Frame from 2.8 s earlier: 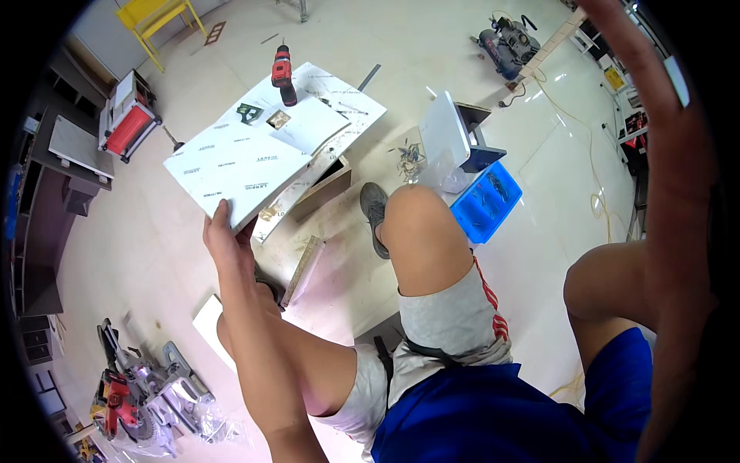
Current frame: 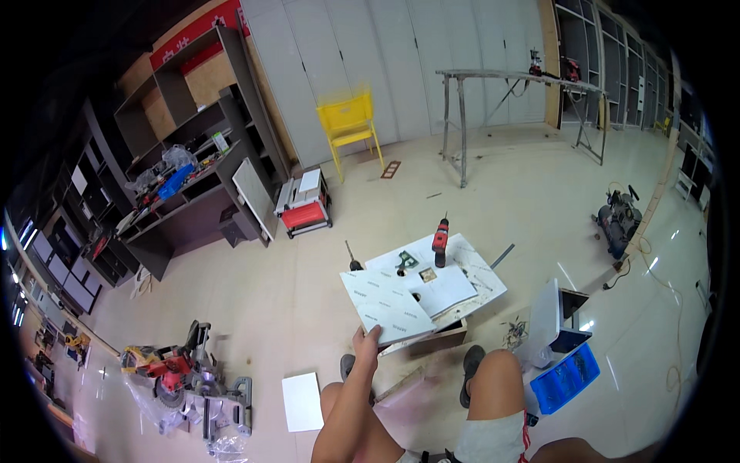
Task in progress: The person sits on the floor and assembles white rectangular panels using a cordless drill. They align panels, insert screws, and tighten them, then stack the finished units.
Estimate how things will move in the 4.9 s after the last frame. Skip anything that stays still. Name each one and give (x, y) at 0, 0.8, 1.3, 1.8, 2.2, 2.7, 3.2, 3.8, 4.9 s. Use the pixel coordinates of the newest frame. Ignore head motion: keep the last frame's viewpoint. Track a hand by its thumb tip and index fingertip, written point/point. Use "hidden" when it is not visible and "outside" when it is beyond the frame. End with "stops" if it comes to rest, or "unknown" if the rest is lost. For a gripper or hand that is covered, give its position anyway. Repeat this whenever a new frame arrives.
white panel with printed film: (385, 304) (382, 309) (419, 312) (440, 298) (425, 312) (420, 312) (435, 299) (422, 301) (415, 292)
small red cordless drill: (441, 242) (441, 242) (441, 242) (441, 242) (441, 242) (441, 242) (441, 242) (441, 242) (445, 228)
left hand: (378, 328)/(376, 321) (372, 332)/(370, 327) (386, 338)/(387, 331) (415, 326)/(413, 319) (400, 334)/(397, 328) (398, 340)/(395, 332) (416, 328)/(416, 324) (404, 333)/(397, 331) (452, 240)/(450, 234)

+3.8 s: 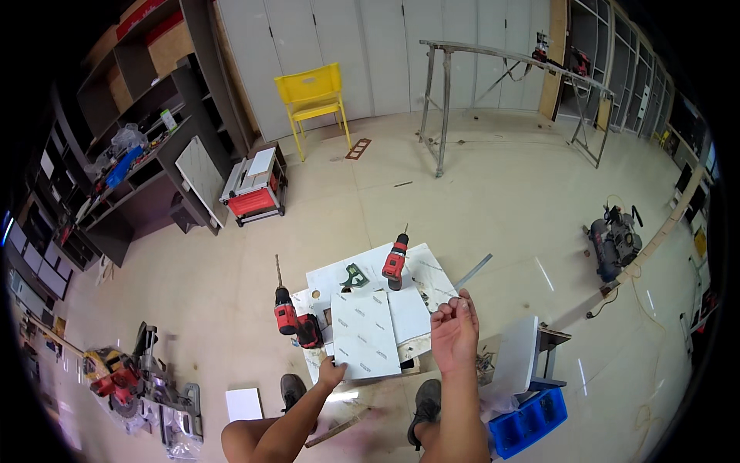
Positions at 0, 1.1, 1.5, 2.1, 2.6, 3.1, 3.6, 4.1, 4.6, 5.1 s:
small red cordless drill: (395, 260) (395, 257) (345, 326) (350, 400) (327, 389) (347, 404) (348, 406) (354, 384) (367, 411) (372, 421)
small metal screw: (445, 304) (458, 292) hidden hidden hidden hidden hidden hidden hidden hidden
left hand: (345, 364)/(338, 359) (406, 267)/(405, 257) (371, 357)/(376, 339) (350, 403)/(342, 380) (337, 410)/(337, 402) (349, 417)/(353, 398) (346, 419)/(347, 401) (349, 409)/(347, 397) (361, 437)/(366, 421) (359, 439)/(356, 425)
right hand: (461, 303)/(462, 292) (471, 287)/(471, 277) (399, 336)/(377, 304) (352, 376)/(330, 356) (335, 419)/(306, 366) (320, 424)/(308, 376) (327, 427)/(313, 385) (375, 406)/(357, 371) (385, 425)/(385, 408) (379, 430)/(380, 413)

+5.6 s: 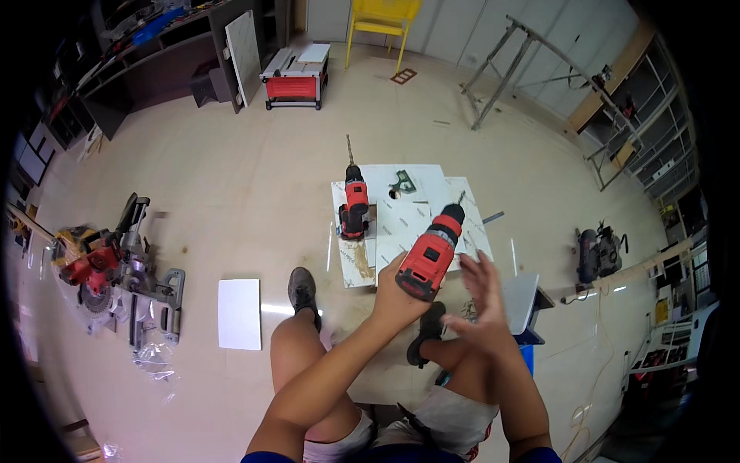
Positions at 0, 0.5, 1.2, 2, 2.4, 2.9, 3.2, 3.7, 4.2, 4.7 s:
white panel with printed film: (400, 229) (400, 229) (400, 229) (400, 229) (400, 229) (400, 229) (397, 243) (386, 246) (394, 238) (360, 324)
small red cordless drill: (430, 257) (475, 266) (442, 315) (450, 308) (439, 316) (451, 313) (472, 273) (485, 248) (501, 235) (521, 257)
small metal screw: hidden hidden hidden (403, 232) (405, 229) (422, 218) (465, 184) (495, 169) (518, 170) (541, 197)
left hand: (437, 284)/(429, 267) (426, 293)/(433, 260) (392, 227)/(399, 222) (403, 233)/(415, 238) (405, 230)/(417, 235) (398, 229)/(407, 232) (375, 267)/(357, 264) (371, 264)/(365, 277) (378, 255)/(375, 254) (336, 356)/(334, 351)
right hand: (447, 315)/(473, 258) (444, 295)/(451, 254) (442, 337)/(435, 300) (450, 342)/(450, 289) (437, 354)/(430, 297) (455, 291)/(426, 303) (467, 266)/(448, 265) (475, 264)/(471, 242) (479, 255)/(488, 234) (499, 274)/(509, 253)

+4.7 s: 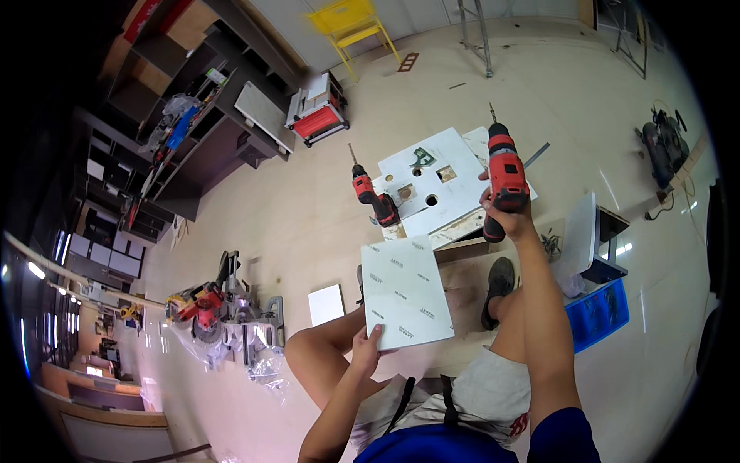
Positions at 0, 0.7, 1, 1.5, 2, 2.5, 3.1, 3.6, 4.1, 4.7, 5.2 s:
white panel with printed film: (405, 292) (382, 266) (384, 268) (391, 272) stops
small red cordless drill: (505, 176) (462, 227) (443, 245) (450, 250) (452, 268) (452, 269) (452, 267) (444, 274) stops
small metal screw: (490, 106) (432, 176) (416, 210) (426, 215) hidden hidden hidden hidden hidden hidden hidden
left hand: (380, 323)/(384, 320) (378, 294)/(378, 293) (384, 297)/(384, 295) (388, 301)/(387, 300) (391, 297)/(390, 296) (389, 299)/(386, 298) (390, 300)/(388, 299) (391, 304)/(392, 304) (390, 302)/(382, 309) (393, 304)/(388, 309) (393, 305)/(388, 308)
right hand: (486, 203)/(490, 177) (460, 259)/(460, 220) (451, 276)/(446, 238) (449, 276)/(445, 256) (450, 289)/(446, 268) (448, 285)/(451, 266) (447, 283)/(456, 261) (438, 287)/(450, 267) (441, 284)/(450, 272) stops

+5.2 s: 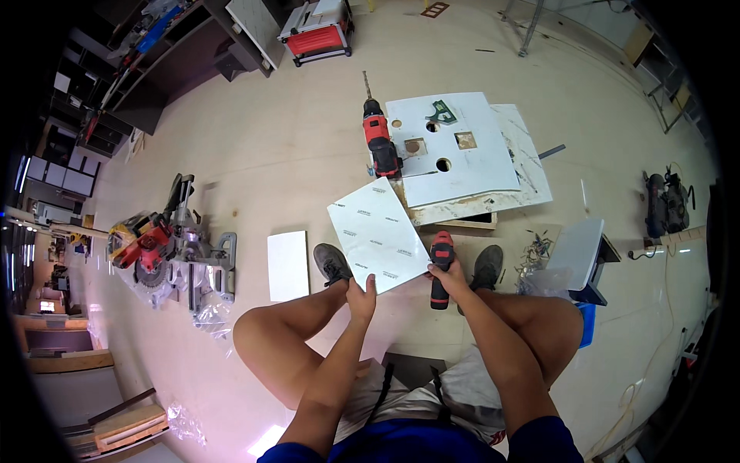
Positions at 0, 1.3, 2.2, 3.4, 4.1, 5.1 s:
white panel with printed film: (379, 235) (383, 233) (390, 243) (440, 205) (441, 199) (441, 199)
small red cordless drill: (441, 259) (487, 184) (486, 162) (486, 162) (486, 162) (492, 164)
small metal screw: hidden hidden hidden (525, 222) (455, 236) (421, 205)
left hand: (371, 275)/(362, 276) (368, 281)/(361, 276) (386, 295)/(377, 290) (425, 243)/(415, 249) (453, 242)/(451, 230) (420, 208)/(421, 204)
right hand: (430, 267)/(438, 254) (499, 207)/(496, 180) (492, 249)/(493, 243) (525, 226)/(525, 226) (463, 233)/(459, 233) (505, 185)/(509, 165)

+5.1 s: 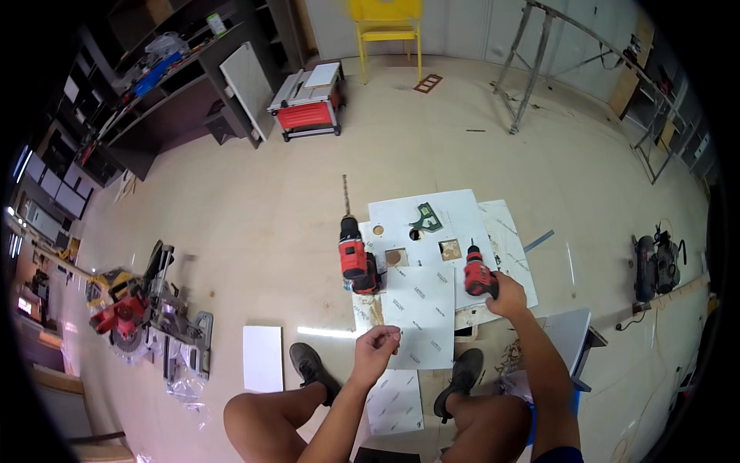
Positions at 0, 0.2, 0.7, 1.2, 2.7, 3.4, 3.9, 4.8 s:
white panel with printed film: (420, 315) (420, 315) (420, 315) (420, 315) (420, 315) (420, 315) (400, 386) (378, 389)
small red cordless drill: (479, 275) (534, 339) outside outside outside outside hidden hidden
small metal screw: (399, 333) (404, 360) outside outside outside (493, 441) hidden hidden
left hand: (397, 337)/(398, 332) (396, 360)/(402, 359) outside outside outside (396, 413)/(395, 414) (383, 371)/(364, 360) (334, 371)/(336, 373)
right hand: (490, 298)/(496, 276) (522, 344)/(524, 324) outside outside outside outside unknown

